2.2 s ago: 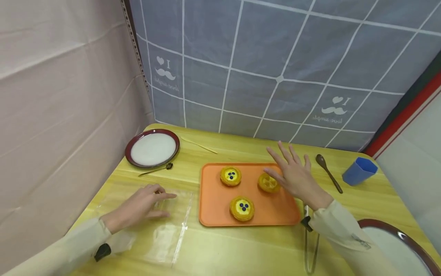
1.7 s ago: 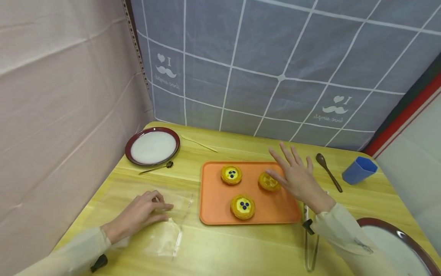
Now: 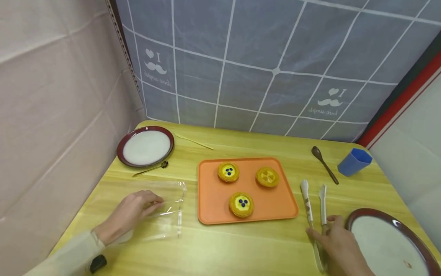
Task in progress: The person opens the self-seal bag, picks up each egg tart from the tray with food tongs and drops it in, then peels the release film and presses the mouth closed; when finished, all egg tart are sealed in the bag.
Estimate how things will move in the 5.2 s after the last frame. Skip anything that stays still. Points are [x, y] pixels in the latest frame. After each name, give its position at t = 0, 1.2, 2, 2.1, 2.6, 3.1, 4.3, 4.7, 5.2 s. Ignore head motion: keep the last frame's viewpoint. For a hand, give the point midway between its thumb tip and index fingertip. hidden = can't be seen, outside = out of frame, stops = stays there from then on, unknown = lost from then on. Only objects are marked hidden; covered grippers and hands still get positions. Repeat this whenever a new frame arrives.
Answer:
clear plastic self-seal bag: [139, 211] [145, 207] [147, 208] [147, 208] [145, 208] stops
white paw-shaped food tongs: [316, 222] [286, 217] [282, 222] [280, 221] [279, 219] [282, 217] [227, 213] [211, 211] [195, 210]
egg tart with blueberries: [241, 205] [241, 205] [239, 203] [237, 202] [235, 202] [240, 196] [183, 204] [167, 209] [151, 214]
right hand: [320, 227] [299, 230] [295, 233] [294, 232] [292, 233] [296, 230] [238, 220] [224, 217] [208, 215]

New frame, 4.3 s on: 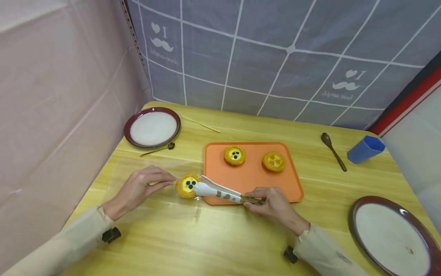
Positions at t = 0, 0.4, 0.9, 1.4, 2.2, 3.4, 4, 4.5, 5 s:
white paw-shaped food tongs: [232, 196] [216, 193] [201, 192] [188, 192] [180, 195] [233, 194] [299, 172] [305, 175] [304, 178]
egg tart with blueberries: [189, 186] [174, 191] [159, 195] hidden hidden hidden hidden hidden hidden
right hand: [243, 203] [229, 200] [214, 198] [200, 195] [191, 196] [244, 201] [309, 185] [316, 187] [314, 188]

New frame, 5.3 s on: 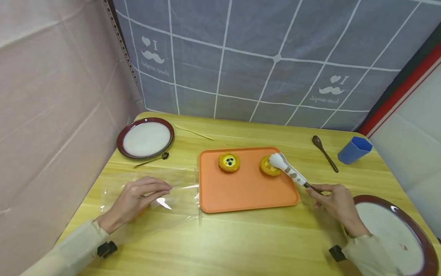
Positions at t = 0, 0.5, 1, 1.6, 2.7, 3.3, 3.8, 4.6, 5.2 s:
white paw-shaped food tongs: [300, 179] [286, 180] [243, 192] [224, 194] [221, 195] [198, 196] [187, 195] [223, 193] [259, 167]
egg tart with yellow fruit: [271, 166] [255, 167] [209, 187] [189, 193] [187, 194] [165, 201] [156, 202] stops
right hand: [310, 189] [296, 191] [255, 202] [234, 202] [231, 204] [207, 205] [196, 204] [234, 201] [268, 177]

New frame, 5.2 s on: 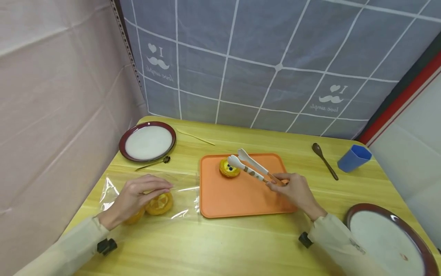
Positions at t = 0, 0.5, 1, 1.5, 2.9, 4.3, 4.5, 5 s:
white paw-shaped food tongs: [260, 172] [261, 176] [262, 180] [264, 180] [235, 189] [220, 205] [229, 201] [309, 183]
egg tart with blueberries: [229, 168] [229, 168] [228, 171] [228, 169] [194, 187] [177, 207] stops
right hand: [269, 182] [267, 186] [268, 189] [271, 190] [242, 199] [229, 214] [239, 210] [316, 197]

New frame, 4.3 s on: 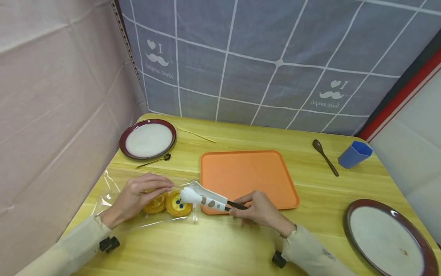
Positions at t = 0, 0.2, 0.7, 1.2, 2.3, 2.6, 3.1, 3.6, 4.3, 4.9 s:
white paw-shaped food tongs: [220, 202] [230, 199] [310, 180] [323, 198] [319, 203] stops
right hand: [230, 211] [240, 207] [317, 194] [331, 211] [320, 214] [271, 198] [197, 222] [187, 219] [183, 219] [179, 220]

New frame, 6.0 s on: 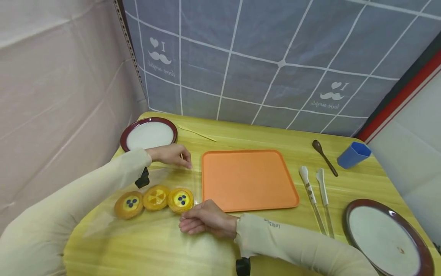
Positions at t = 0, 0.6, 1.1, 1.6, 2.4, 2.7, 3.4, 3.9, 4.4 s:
clear plastic self-seal bag: [150, 199] [162, 195] [207, 187] [246, 197] [259, 198] [258, 199] [256, 196] [254, 194] [247, 192]
egg tart with blueberries: [130, 205] [147, 208] [201, 201] [248, 223] hidden hidden hidden hidden hidden
egg tart with yellow fruit: [156, 198] [167, 191] [203, 192] [243, 209] [254, 204] [253, 202] [250, 202] [248, 199] [243, 199]
egg tart with blueberries: [181, 200] [190, 181] [221, 184] [262, 198] [275, 207] [270, 210] [269, 207] [265, 208] [259, 208]
left hand: [189, 168] [172, 155] [168, 152] [194, 171] [214, 173] [217, 172] [219, 168] [218, 167] [222, 170]
right hand: [180, 220] [203, 203] [250, 184] [298, 183] [314, 182] [309, 184] [311, 179] [311, 182] [282, 174]

